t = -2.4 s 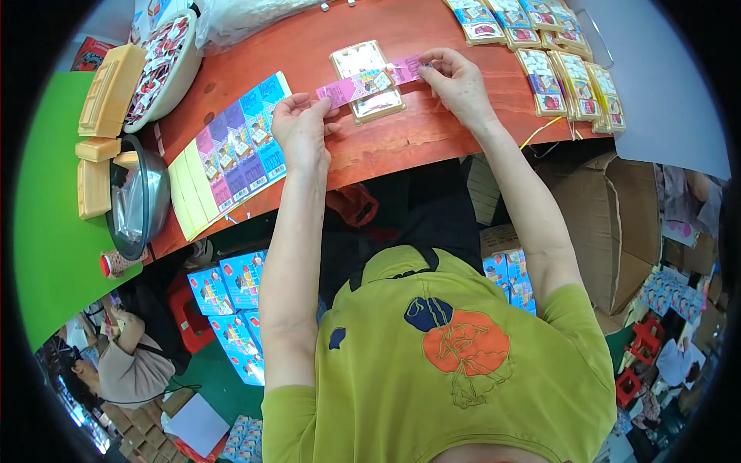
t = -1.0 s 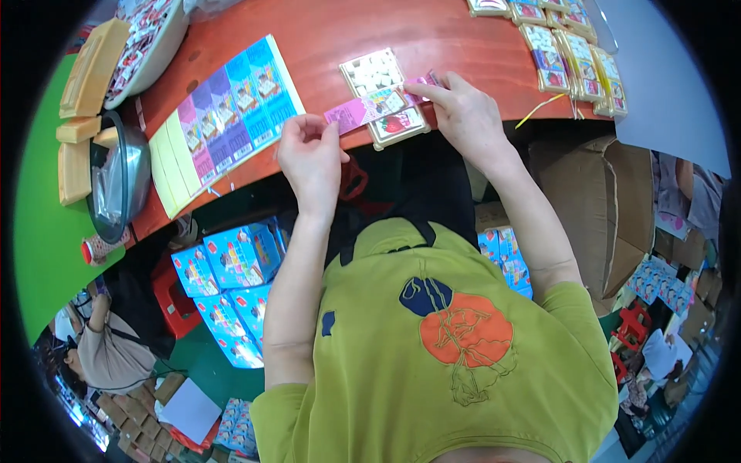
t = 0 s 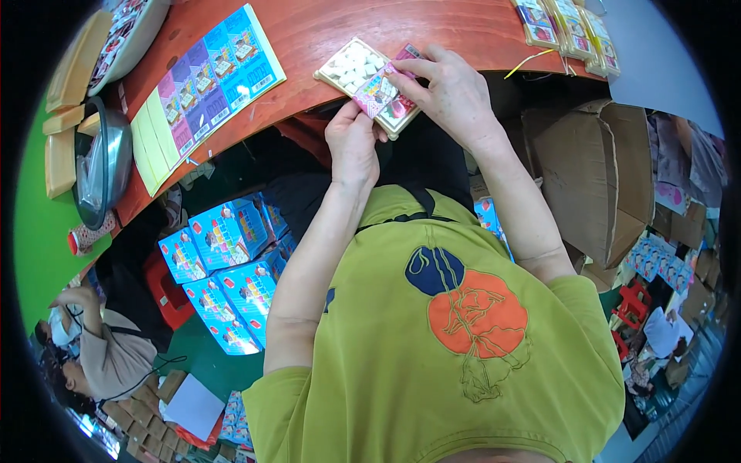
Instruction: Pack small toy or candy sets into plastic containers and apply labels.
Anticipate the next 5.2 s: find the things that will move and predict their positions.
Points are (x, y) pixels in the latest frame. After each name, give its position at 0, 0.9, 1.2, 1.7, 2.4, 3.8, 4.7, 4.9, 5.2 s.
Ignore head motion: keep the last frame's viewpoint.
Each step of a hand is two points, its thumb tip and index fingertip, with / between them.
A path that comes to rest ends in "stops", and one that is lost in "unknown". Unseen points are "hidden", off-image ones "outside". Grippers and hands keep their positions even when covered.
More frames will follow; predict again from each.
yellow plastic candy container: (369, 87) (373, 84) (372, 86) (399, 96) (422, 203) (390, 167) (389, 183) stops
pink label strip: (379, 90) (381, 88) (382, 93) (432, 121) (390, 174) (379, 149) (377, 176) (377, 177) (407, 179)
left hand: (376, 103)/(384, 92) (360, 106)/(379, 91) (381, 113)/(384, 102) (380, 142)/(383, 114) (373, 171)/(402, 153) (379, 152)/(372, 149) (378, 171)/(375, 166) (381, 173)/(377, 171) (385, 173)/(383, 165)
right hand: (397, 80)/(402, 63) (395, 79)/(402, 64) (402, 83)/(407, 66) (466, 105)/(457, 73) (458, 154)/(449, 140) (417, 202)/(401, 188) (413, 181)/(403, 178) (411, 181)/(402, 179) (417, 177)/(406, 177)

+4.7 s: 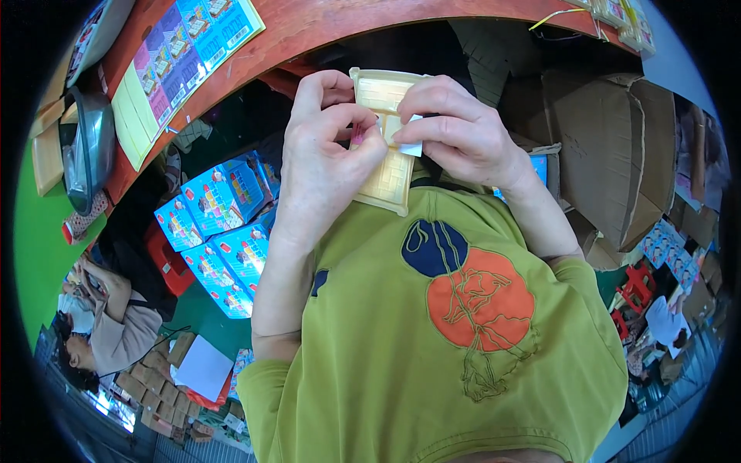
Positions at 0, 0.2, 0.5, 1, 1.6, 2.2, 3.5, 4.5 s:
yellow plastic candy container: (388, 141) (388, 142) (393, 137) (399, 128) (396, 114) (401, 102) (407, 99) outside
pink label strip: (373, 133) (372, 134) (409, 136) (391, 111) (394, 105) (394, 98) (401, 80) outside
left hand: (373, 127)/(371, 121) (378, 128)/(373, 126) (383, 129)/(381, 120) (395, 115)/(379, 89) (403, 112)/(378, 80) (413, 110)/(387, 71) (380, 74)/(374, 50) (466, 19)/outside
right hand: (417, 139)/(403, 136) (415, 139)/(402, 137) (422, 134)/(407, 134) (451, 121)/(431, 120) (411, 103)/(394, 78) (419, 93)/(409, 50) (430, 99)/(418, 79) outside

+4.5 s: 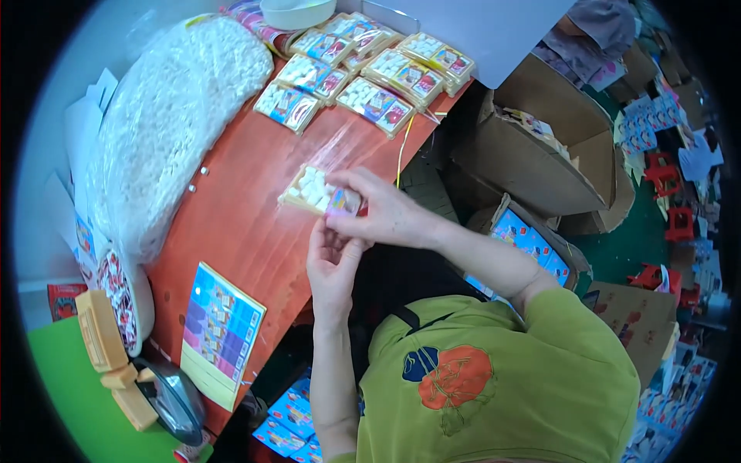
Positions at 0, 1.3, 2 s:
sheet of colorful labels: (220, 333) (217, 336) (246, 336)
left hand: (356, 236)/(336, 210) (230, 401)/(235, 407) (251, 379)/(241, 369)
right hand: (337, 217)/(336, 169) (242, 315)/(218, 292) (310, 298)/(274, 309)

